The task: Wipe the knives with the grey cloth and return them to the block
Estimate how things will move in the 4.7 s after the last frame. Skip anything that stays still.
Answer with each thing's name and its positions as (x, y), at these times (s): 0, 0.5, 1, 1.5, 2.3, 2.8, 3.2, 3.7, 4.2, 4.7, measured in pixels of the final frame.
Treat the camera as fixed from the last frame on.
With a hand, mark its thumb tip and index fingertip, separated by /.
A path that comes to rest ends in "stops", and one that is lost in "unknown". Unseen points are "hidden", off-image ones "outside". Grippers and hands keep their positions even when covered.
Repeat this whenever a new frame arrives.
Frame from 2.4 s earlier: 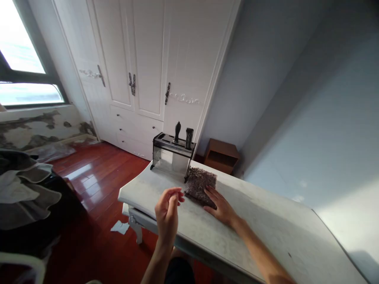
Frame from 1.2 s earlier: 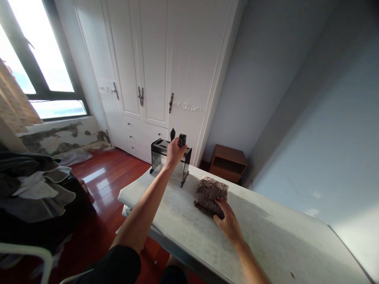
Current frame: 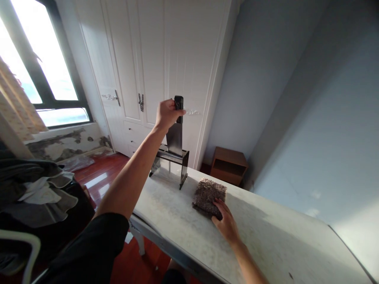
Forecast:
black-handled cleaver: (176, 129) (205, 125) (232, 174) (230, 199) (220, 213) (223, 196) (242, 185) (246, 189) (252, 193) (255, 196)
grey patterned cloth: (209, 197) (220, 202) (232, 211) (236, 213) (235, 216) (240, 215) (248, 218) (248, 221) (243, 219) (243, 217)
left hand: (185, 113)/(181, 107) (207, 103)/(202, 96) (234, 175)/(225, 165) (227, 206)/(220, 199) (217, 234)/(211, 230) (228, 226)/(221, 225) (244, 211)/(238, 210) (244, 210)/(241, 210) (239, 216)/(238, 216) (236, 213)/(235, 211)
right hand: (215, 215)/(212, 202) (226, 220)/(223, 208) (241, 228)/(240, 220) (249, 226)/(254, 219) (249, 217)/(250, 226) (254, 220)/(251, 211) (265, 214)/(258, 206) (260, 206)/(253, 201) (247, 207)/(245, 209) (251, 205)/(251, 209)

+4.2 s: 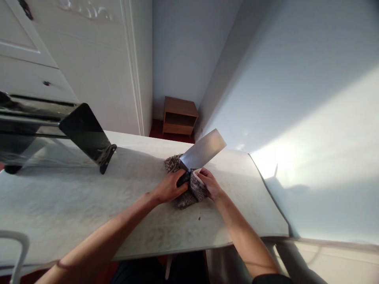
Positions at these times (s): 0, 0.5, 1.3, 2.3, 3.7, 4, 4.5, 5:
black-handled cleaver: (201, 152) (203, 155) (193, 161) (195, 148) (193, 145) (191, 144) (200, 158) (201, 158)
grey patterned cloth: (191, 186) (191, 182) (216, 170) (201, 179) (213, 184) (213, 184) (210, 185) (205, 182)
left hand: (188, 183)/(186, 182) (184, 181)/(183, 177) (169, 183)/(167, 182) (186, 177)/(181, 177) (182, 175)/(178, 176) (182, 173)/(179, 173) (181, 175)/(181, 173) (180, 176)/(181, 175)
right hand: (195, 173)/(193, 172) (199, 167)/(199, 169) (227, 159)/(223, 157) (206, 165)/(207, 158) (191, 171)/(186, 171) (195, 168)/(192, 166) (192, 171)/(194, 170) (209, 159)/(210, 160)

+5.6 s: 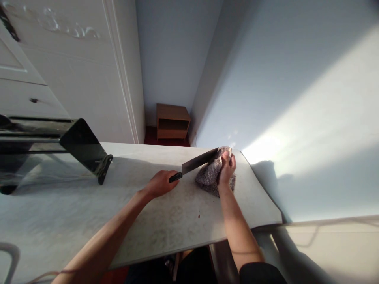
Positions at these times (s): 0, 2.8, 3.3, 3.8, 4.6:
black-handled cleaver: (197, 162) (191, 155) (187, 151) (186, 147) (184, 144)
grey patterned cloth: (213, 173) hidden (201, 179) (201, 184) (197, 183)
left hand: (177, 181)/(175, 183) (181, 179)/(175, 181) (180, 176)/(174, 178) (179, 175)/(175, 177) (175, 170)/(172, 166)

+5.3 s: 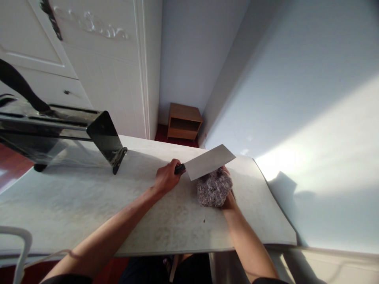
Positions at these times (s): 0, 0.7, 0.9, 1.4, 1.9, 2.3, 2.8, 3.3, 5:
black-handled cleaver: (206, 163) (201, 159) (200, 159) (201, 157) (201, 154) (200, 151) (197, 144) (207, 155) (192, 143)
grey patterned cloth: (214, 188) (214, 178) (213, 178) (211, 180) (208, 183) (206, 185) (203, 188) hidden (210, 179)
left hand: (184, 170)/(179, 165) (180, 168)/(179, 163) (179, 167)/(178, 163) (181, 166)/(179, 160) (183, 166)/(180, 160) (184, 167)/(180, 162) (183, 163)/(179, 161) (187, 166)/(186, 168) (179, 159)/(176, 160)
right hand: (217, 166)/(212, 166) (230, 159)/(218, 155) (229, 159)/(216, 154) (223, 159)/(219, 155) (212, 162)/(210, 160) (205, 167)/(203, 166) (198, 170)/(195, 170) unknown

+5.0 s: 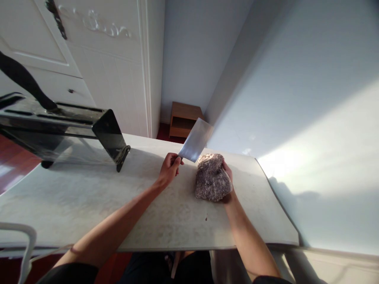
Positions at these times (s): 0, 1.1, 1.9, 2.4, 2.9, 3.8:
black-handled cleaver: (194, 142) (205, 147) (201, 145) (200, 149) (212, 151) (207, 169)
grey patterned cloth: (212, 178) (212, 179) (216, 182) (217, 179) (218, 176) (237, 178)
left hand: (181, 157)/(178, 158) (185, 169)/(186, 162) (183, 165)/(182, 159) (184, 165)/(183, 161) (187, 174)/(188, 167) (191, 178)/(192, 172)
right hand: (222, 159)/(212, 160) (194, 173)/(189, 163) (198, 170)/(193, 164) unknown

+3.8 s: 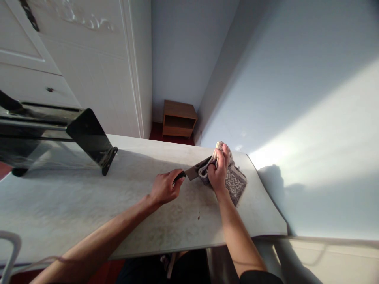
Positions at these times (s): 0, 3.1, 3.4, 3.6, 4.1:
black-handled cleaver: (198, 168) (197, 152) (196, 150) (193, 146) (194, 150)
grey patterned cloth: (228, 175) (207, 179) stops
left hand: (182, 178)/(183, 172) (181, 169)/(178, 166) (180, 168)/(177, 164) (179, 167)/(176, 163) (178, 166)/(176, 161)
right hand: (214, 165)/(215, 148) (210, 159)/(205, 162) (206, 159)/(202, 163) (196, 163)/(194, 161) (200, 161)/(199, 162)

